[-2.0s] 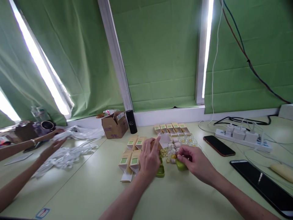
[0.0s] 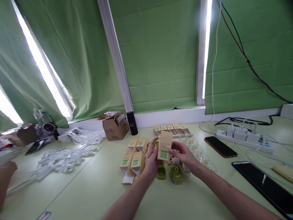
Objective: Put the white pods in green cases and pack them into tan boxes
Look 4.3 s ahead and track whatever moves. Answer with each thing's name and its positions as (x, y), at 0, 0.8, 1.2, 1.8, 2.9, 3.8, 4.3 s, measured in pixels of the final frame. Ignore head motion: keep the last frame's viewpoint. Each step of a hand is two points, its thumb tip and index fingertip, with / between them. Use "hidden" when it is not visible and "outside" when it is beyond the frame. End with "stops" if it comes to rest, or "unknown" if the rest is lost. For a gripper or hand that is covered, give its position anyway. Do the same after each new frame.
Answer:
tan cardboard box with green label: (164, 147) (170, 144) (170, 144) (171, 144) (173, 147) (171, 149) (150, 125)
left hand: (158, 146)/(157, 138) (166, 153)/(163, 141) (166, 153)/(163, 140) (166, 155)/(163, 142) (160, 149)/(161, 144) (157, 150)/(162, 149) (148, 131)/(146, 132)
right hand: (169, 149)/(166, 146) (174, 147)/(173, 144) (173, 149)/(172, 144) (174, 148)/(172, 144) (175, 145)/(175, 143) (180, 144)/(183, 136) (182, 148)/(182, 142)

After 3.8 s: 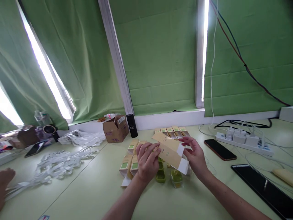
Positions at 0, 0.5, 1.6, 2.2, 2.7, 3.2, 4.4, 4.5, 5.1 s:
tan cardboard box with green label: (170, 152) (149, 128) (153, 135) stops
green case lid: (176, 177) (176, 177) (176, 177) (177, 175) (173, 152) (174, 152) (175, 159) (174, 158) (157, 147)
clear plastic case cover: (178, 184) (178, 184) (178, 184) (178, 183) (175, 161) (177, 158) (180, 159) (179, 158) (183, 156)
yellow ring pin: (176, 173) (176, 173) (176, 173) (172, 158) (168, 148) (170, 149) (171, 160) (170, 159) (152, 146)
left hand: (157, 152)/(161, 152) (147, 134)/(146, 135) (152, 132)/(149, 132) (182, 190)/(181, 174) (175, 152)/(173, 149) (167, 150)/(170, 152) (170, 158)/(173, 159) (169, 158)/(171, 160) (155, 145)/(153, 148)
right hand: (180, 147)/(183, 139) (182, 151)/(181, 145) (182, 161)/(178, 153) (184, 157)/(180, 151) (179, 160)/(177, 150) (182, 154)/(179, 152) (177, 164)/(175, 152) (177, 164)/(174, 152) (183, 158)/(182, 151)

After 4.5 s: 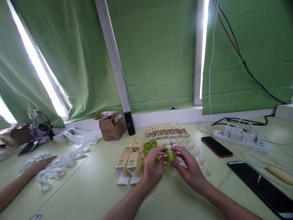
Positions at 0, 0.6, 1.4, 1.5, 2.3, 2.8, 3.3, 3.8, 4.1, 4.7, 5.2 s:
green case lid: (171, 156) (153, 145) (155, 145) (155, 146) (156, 148) (159, 151) (166, 150) (161, 148) (162, 149) (162, 152) (162, 152)
clear plastic case cover: (176, 156) (179, 154) (199, 171) (198, 171) hidden hidden hidden hidden hidden hidden hidden
white pod: hidden (158, 145) (160, 146) (160, 146) (161, 149) (165, 153) (171, 150) (166, 148) (167, 149) (167, 152) (167, 152)
yellow ring pin: (166, 157) (148, 144) (151, 145) (151, 145) hidden hidden (161, 150) hidden hidden hidden hidden
left hand: (165, 155)/(167, 158) (152, 143)/(150, 146) (154, 144)/(152, 147) (154, 144)/(152, 147) (156, 146)/(154, 150) (160, 149)/(158, 152) (158, 148)/(157, 146) (166, 153)/(161, 142) (168, 156)/(163, 144) (165, 154)/(166, 146) (164, 154)/(166, 147)
right hand: (173, 161)/(171, 150) (179, 156)/(179, 149) (203, 172)/(200, 176) (203, 172)/(200, 176) (168, 153)/(160, 145) (165, 159)/(164, 147) (169, 153)/(168, 145) (169, 151)/(167, 146) (168, 153)/(166, 145) (170, 154)/(165, 147) (169, 155)/(165, 148)

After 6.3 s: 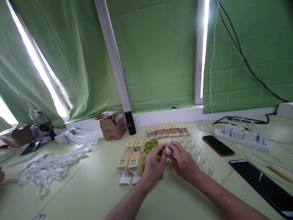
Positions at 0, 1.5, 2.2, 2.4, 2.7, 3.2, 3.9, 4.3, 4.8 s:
green case lid: (163, 150) (155, 144) (157, 143) (157, 145) (158, 145) (160, 145) (166, 148) (170, 150) (170, 151)
white pod: (168, 150) (174, 145) (172, 159) (173, 165) (175, 168) (176, 168) hidden hidden hidden
left hand: (164, 152)/(167, 146) (155, 145)/(153, 138) (157, 146)/(152, 139) (159, 147)/(154, 140) (159, 148)/(155, 140) (163, 150)/(157, 141) (165, 150)/(162, 146) (163, 151)/(162, 144) (165, 151)/(165, 149)
right hand: (170, 154)/(167, 147) (175, 145)/(174, 140) (177, 161)/(171, 158) (180, 167)/(172, 164) (180, 170)/(174, 168) (179, 153)/(173, 145) (167, 153)/(169, 143) (170, 154)/(170, 145) (170, 156)/(169, 146)

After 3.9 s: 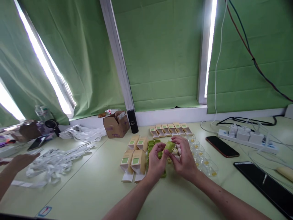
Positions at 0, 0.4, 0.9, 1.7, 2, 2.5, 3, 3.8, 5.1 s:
left hand: (168, 149)/(165, 145) (166, 150)/(165, 143) (167, 150)/(168, 148) (167, 151)/(168, 151) (168, 152)/(168, 152) (168, 153)/(168, 148) (169, 152)/(168, 143) (169, 157)/(171, 148) (167, 155)/(171, 147)
right hand: (170, 152)/(172, 142) (173, 154)/(173, 144) (173, 155)/(172, 145) (173, 157)/(171, 146) (173, 157)/(171, 146) (173, 155)/(171, 145) (172, 154)/(168, 143) (176, 153)/(169, 151) (175, 152)/(172, 155)

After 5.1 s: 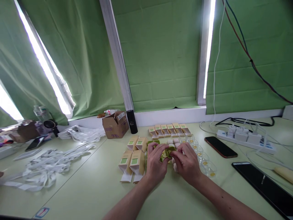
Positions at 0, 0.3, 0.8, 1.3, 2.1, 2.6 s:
green case lid: (170, 151) (170, 151) (165, 149) (157, 142) (156, 140) hidden
left hand: (166, 156)/(170, 148) (166, 155)/(169, 147) (162, 153)/(165, 144) (157, 146)/(154, 138) (156, 144)/(155, 143) unknown
right hand: (174, 153)/(171, 156) (174, 153)/(171, 156) (173, 155)/(169, 157) (171, 154)/(169, 158) (167, 159)/(167, 162) (171, 164)/(169, 168)

